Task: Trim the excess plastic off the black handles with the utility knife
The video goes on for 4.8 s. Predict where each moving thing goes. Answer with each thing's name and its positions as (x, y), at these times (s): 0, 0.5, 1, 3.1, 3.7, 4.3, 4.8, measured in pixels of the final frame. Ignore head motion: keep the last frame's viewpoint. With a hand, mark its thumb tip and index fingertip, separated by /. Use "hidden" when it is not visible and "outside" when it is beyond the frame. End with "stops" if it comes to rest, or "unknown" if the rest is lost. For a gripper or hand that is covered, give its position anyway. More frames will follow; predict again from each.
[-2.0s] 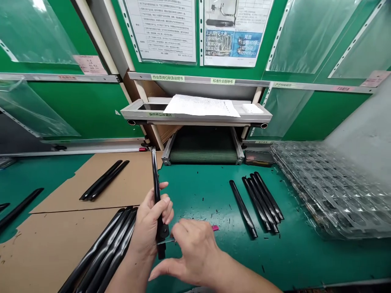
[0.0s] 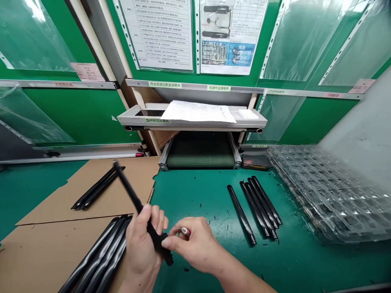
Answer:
black plastic handle: (144, 214) (131, 218) (116, 222) (170, 215) (173, 222) (176, 229) (171, 223)
pink utility knife: (184, 234) (197, 210) (209, 197) (200, 187) (205, 211) (208, 215) (205, 206)
right hand: (165, 234)/(169, 240) (187, 207)/(185, 202) (207, 192)/(199, 195) (201, 178)/(192, 190) (186, 220)/(186, 207) (179, 241)/(199, 232) (172, 221)/(189, 215)

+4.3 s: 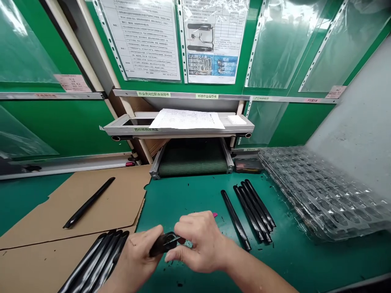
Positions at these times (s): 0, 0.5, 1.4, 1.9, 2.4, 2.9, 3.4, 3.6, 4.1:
black plastic handle: (164, 243) (159, 238) (151, 224) (26, 241) (36, 257) (124, 233) (146, 233) (141, 237) (140, 235)
pink utility knife: (195, 226) (194, 216) (187, 243) (187, 250) (180, 240) (192, 292) (184, 249) (182, 257) (182, 274)
left hand: (165, 241)/(157, 252) (176, 245)/(168, 252) (160, 213)/(149, 202) (23, 260)/(83, 222) (51, 261)/(92, 234) (118, 202)/(130, 202) (146, 201)/(153, 204) (141, 205)/(149, 207) (135, 203)/(146, 204)
right hand: (163, 257)/(187, 245) (156, 235)/(177, 227) (163, 250)/(162, 250) (154, 268)/(154, 250) (150, 264)/(166, 265) (179, 281)/outside outside/(174, 269) outside/(175, 280) outside/(175, 291)

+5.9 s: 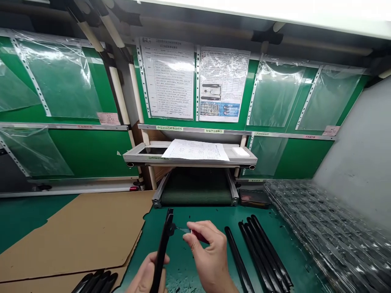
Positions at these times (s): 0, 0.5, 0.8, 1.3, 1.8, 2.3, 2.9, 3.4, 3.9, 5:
black plastic handle: hidden (180, 261) (163, 269) (109, 270) outside (126, 281) (113, 279) (119, 283) (119, 289) outside
pink utility knife: (197, 234) (207, 238) (193, 266) outside (174, 287) outside outside outside outside outside
right hand: (186, 232)/(184, 225) (193, 224)/(188, 232) (195, 227)/(186, 248) outside outside/(149, 289) outside outside outside outside outside

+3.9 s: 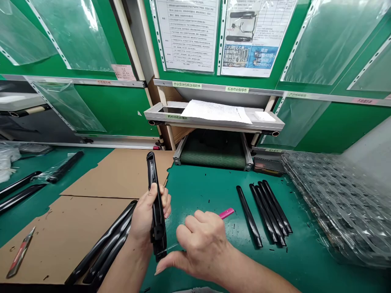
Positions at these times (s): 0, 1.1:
black plastic handle: (156, 206) (119, 210)
pink utility knife: (197, 232) (189, 228)
left hand: (159, 181)/(163, 193) (131, 216)/(136, 203)
right hand: (150, 283)/(189, 249) (160, 242)/(163, 229)

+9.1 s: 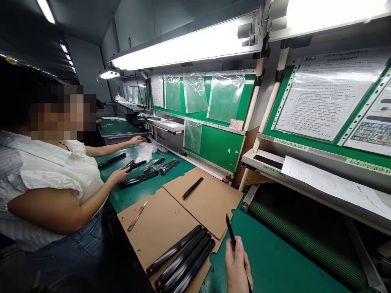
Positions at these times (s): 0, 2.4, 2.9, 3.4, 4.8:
black plastic handle: (235, 247) hidden outside outside hidden

